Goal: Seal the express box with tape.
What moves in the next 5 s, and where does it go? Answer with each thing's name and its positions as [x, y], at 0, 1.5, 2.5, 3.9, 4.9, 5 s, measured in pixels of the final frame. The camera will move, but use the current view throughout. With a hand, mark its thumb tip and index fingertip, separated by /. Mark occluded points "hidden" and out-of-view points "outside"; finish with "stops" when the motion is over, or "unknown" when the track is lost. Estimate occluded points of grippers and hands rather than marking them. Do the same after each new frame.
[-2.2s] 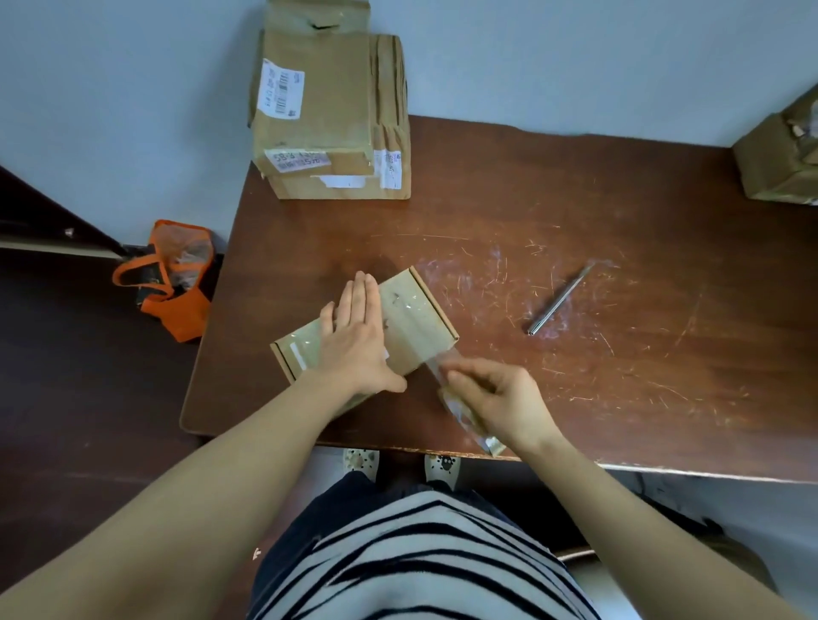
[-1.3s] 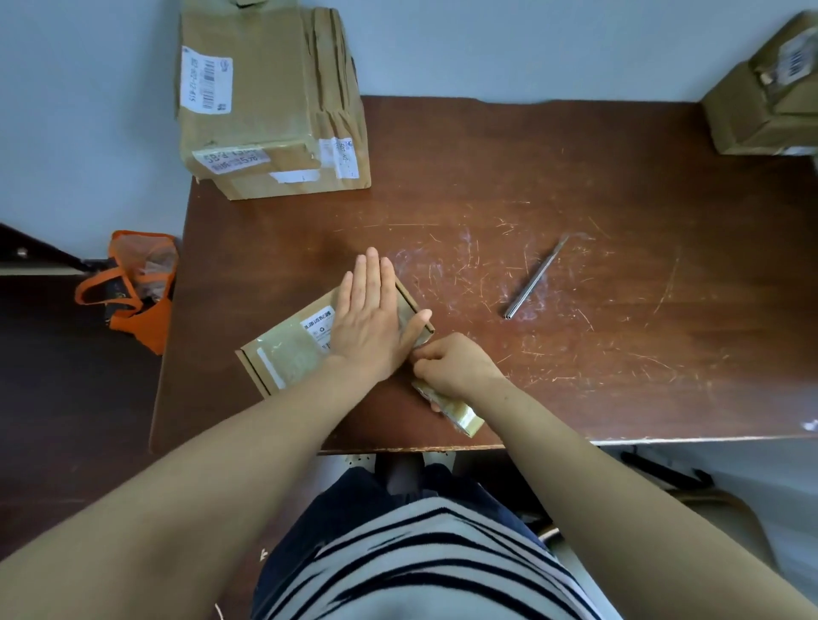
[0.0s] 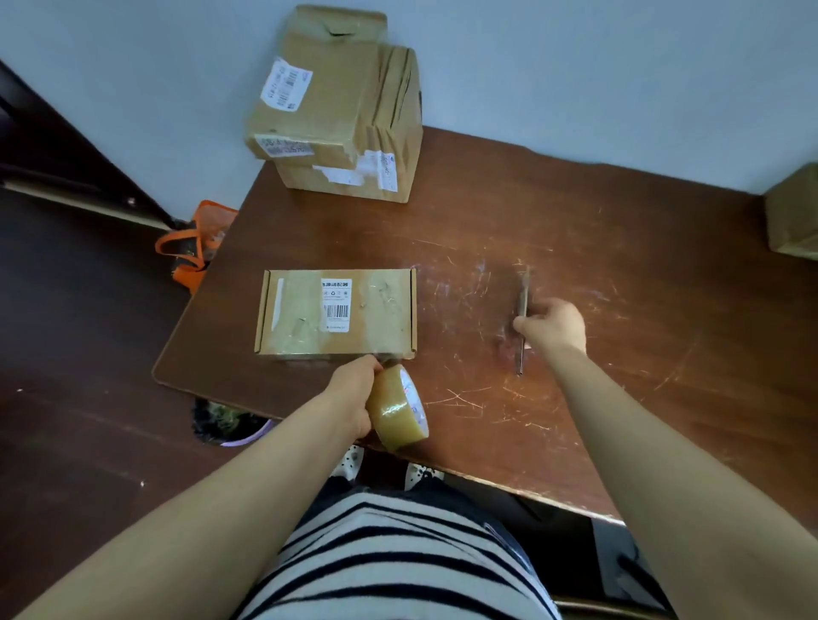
flat cardboard express box: [336, 313] [336, 313] [336, 313] [344, 318] [377, 310] [377, 310]
roll of packing tape: [397, 407] [399, 401] [397, 414] [368, 406] [328, 329] [328, 328]
silver utility knife: [523, 322] hidden [529, 345] stops
left hand: [384, 372]/[393, 374] [380, 365]/[391, 364] [390, 366]/[393, 370] [360, 358]/[365, 370] [307, 296]/[329, 301] [308, 296]/[332, 302]
right hand: [523, 327]/[527, 317] [447, 337]/[442, 351] [391, 334]/[371, 302] [377, 354]/[362, 308] [328, 365]/[353, 366] [329, 360]/[361, 365]

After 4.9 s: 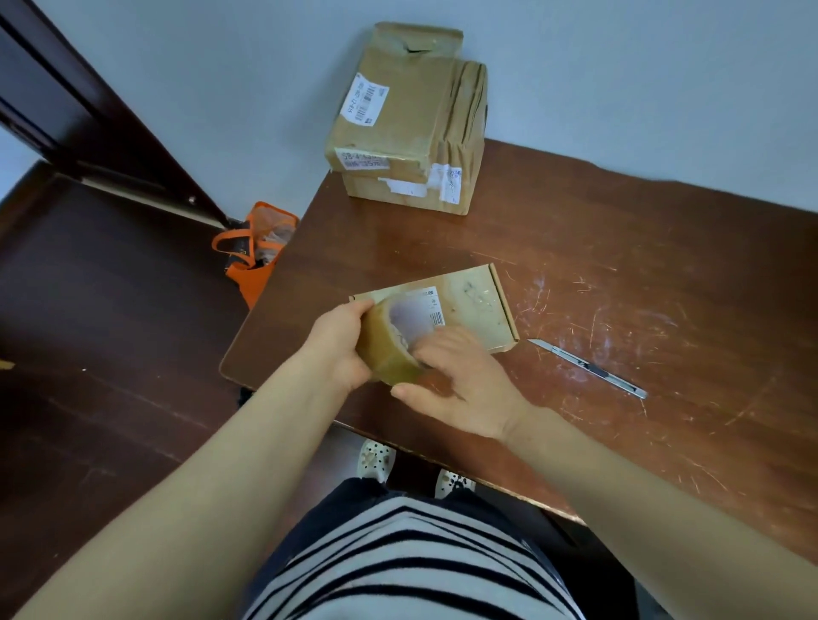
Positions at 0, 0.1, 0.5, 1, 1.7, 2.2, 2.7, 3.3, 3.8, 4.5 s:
roll of packing tape: [392, 340] [396, 339] [416, 349] [411, 394] [408, 403] stops
left hand: [375, 306]/[395, 312] [375, 306]/[398, 313] [383, 273]/[382, 280] [377, 266]/[386, 279] [375, 278]/[376, 290] [371, 278]/[351, 254] [430, 302]/[403, 265] [437, 314]/[406, 264] [426, 309]/[401, 263] [375, 396]/[398, 304]
right hand: [399, 377]/[419, 379] [399, 372]/[428, 379] [411, 346]/[423, 371] [409, 360]/[416, 397] [412, 368]/[413, 406] [411, 368]/[408, 394] [409, 369]/[408, 395] [401, 367]/[405, 394] [397, 369]/[400, 394] [395, 362]/[400, 396]

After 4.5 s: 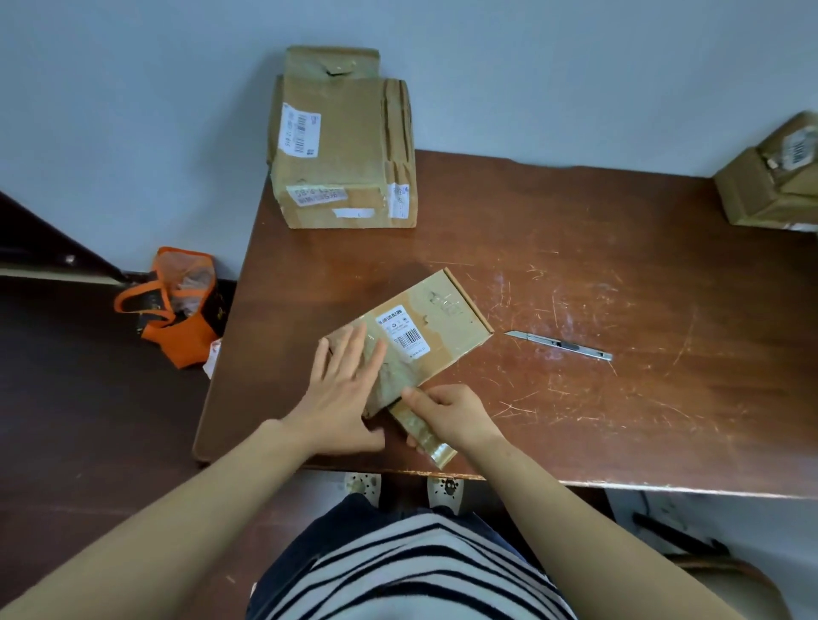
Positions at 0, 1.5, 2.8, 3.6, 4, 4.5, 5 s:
flat cardboard express box: [408, 343] [404, 294] [411, 346] [411, 344] [414, 339] [421, 341] [416, 328]
roll of packing tape: [424, 432] [408, 386] [372, 371] [449, 445] [447, 447] [451, 439] [398, 370]
left hand: [382, 429]/[380, 331] [413, 311]/[384, 261] [411, 422]/[329, 336] [414, 330]/[358, 301] [419, 351]/[379, 329] [401, 422]/[368, 325] [400, 384]/[366, 315]
right hand: [398, 390]/[410, 422] [391, 351]/[380, 366] [358, 330]/[366, 375] [418, 409]/[416, 429] [410, 413]/[431, 429] [428, 421]/[436, 439] [370, 330]/[381, 372]

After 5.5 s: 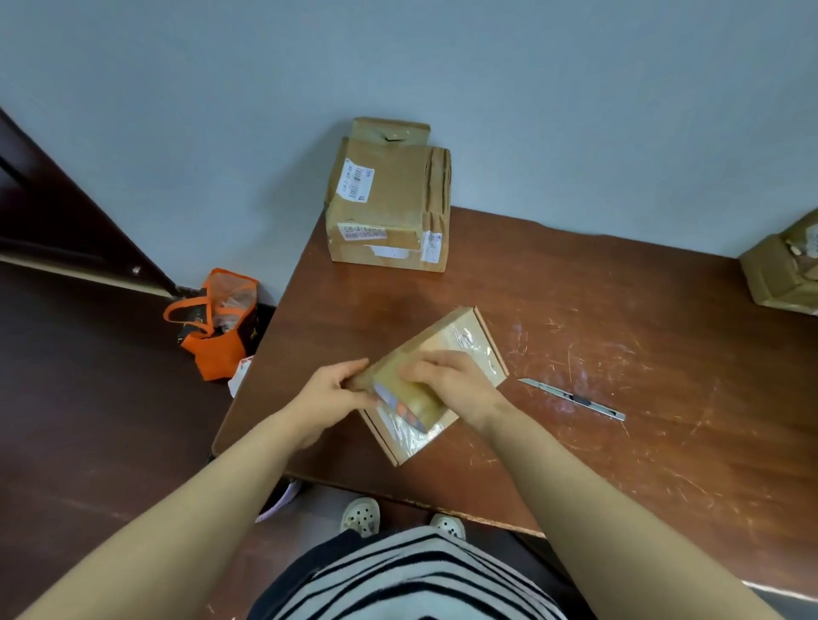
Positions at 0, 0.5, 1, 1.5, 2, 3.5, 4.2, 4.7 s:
flat cardboard express box: [429, 384] [429, 372] [418, 363] [421, 358] [433, 361] [443, 361] stops
roll of packing tape: [409, 396] [381, 363] [464, 479] [461, 474] [462, 473] [455, 456] stops
silver utility knife: [573, 399] [573, 399] [573, 399] [573, 399] [573, 399] [525, 368] [444, 404] [495, 411]
left hand: [384, 408]/[373, 363] [420, 438]/[358, 338] [403, 430]/[346, 340] [436, 346]/[380, 315] [455, 374]/[409, 341] [441, 415]/[438, 425] [433, 418]/[430, 422] [437, 417]/[431, 417]
right hand: [397, 360]/[393, 380] [362, 325]/[374, 365] [442, 436]/[449, 472] [434, 425]/[447, 456] [445, 441]/[455, 459] [541, 377]/[534, 380] [479, 379]/[476, 394] [502, 405]/[516, 402]

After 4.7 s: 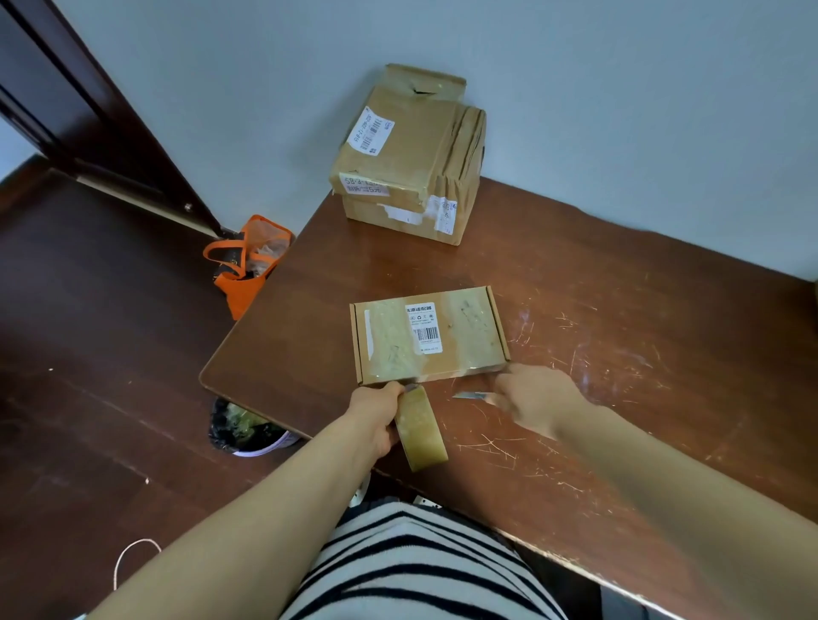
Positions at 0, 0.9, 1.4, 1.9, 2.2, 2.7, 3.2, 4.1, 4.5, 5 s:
flat cardboard express box: [428, 336] [428, 336] [428, 336] [428, 336] [428, 336] [430, 334] [429, 341] [419, 356] stops
roll of packing tape: [421, 427] [411, 473] [384, 451] [366, 440] [352, 430] [325, 405] [317, 387] [328, 350] [386, 349] [451, 324]
silver utility knife: [478, 396] [506, 396] [528, 395] stops
left hand: [413, 390]/[409, 389] [411, 427]/[408, 436] [388, 406]/[388, 411] [369, 394]/[372, 398] [355, 383]/[358, 390] [319, 365]/[324, 372] [310, 347]/[321, 353] [338, 305]/[341, 309] [414, 321]/[411, 315] [480, 294]/[485, 280]
right hand: [483, 391]/[502, 392] [396, 367]/[383, 333] [400, 376]/[383, 332] [401, 388]/[394, 346] [359, 372]/[369, 329] [365, 330]/[374, 289] [353, 385]/[373, 337] [403, 342]/[379, 318] [419, 303]/[418, 310] [496, 282]/[481, 281]

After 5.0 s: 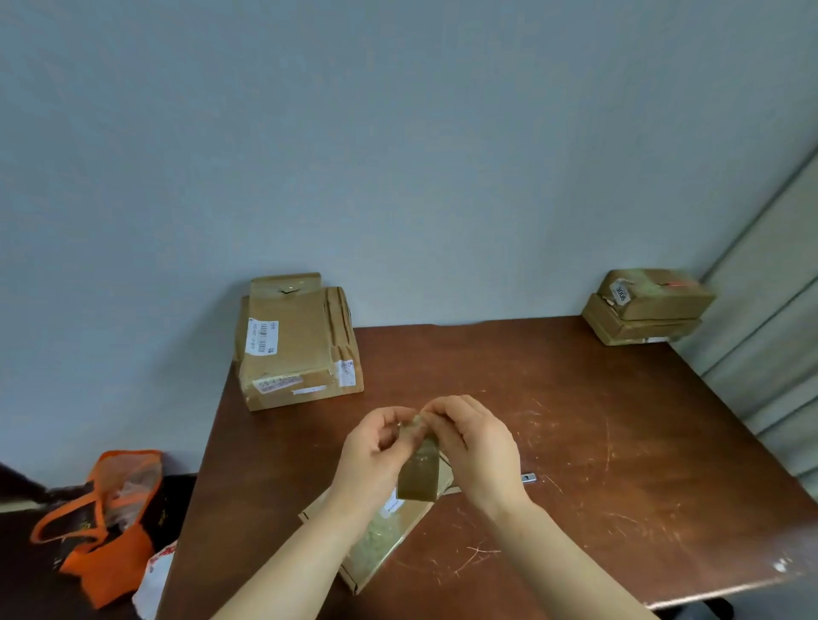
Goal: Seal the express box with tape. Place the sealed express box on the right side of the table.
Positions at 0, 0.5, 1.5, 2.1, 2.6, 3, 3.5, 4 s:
flat cardboard express box: [377, 518] [377, 518] [377, 518] [377, 518] [378, 499] [404, 456] [512, 410] [598, 351]
roll of packing tape: [419, 463] [419, 452] [447, 443] [488, 400] [481, 405] stops
left hand: [422, 427]/[419, 415] [407, 395]/[420, 407] [431, 413]/[439, 415] [412, 441]/[364, 391] [348, 505]/[296, 537] [362, 438]/[322, 442] [461, 370]/[443, 388] [566, 350]/[551, 329]
right hand: [429, 414]/[419, 418] [424, 406]/[418, 403] [452, 402]/[455, 402] [494, 418]/[482, 415] [425, 457]/[431, 459] [460, 413]/[469, 418] [576, 386]/[577, 397] [646, 371]/[649, 362]

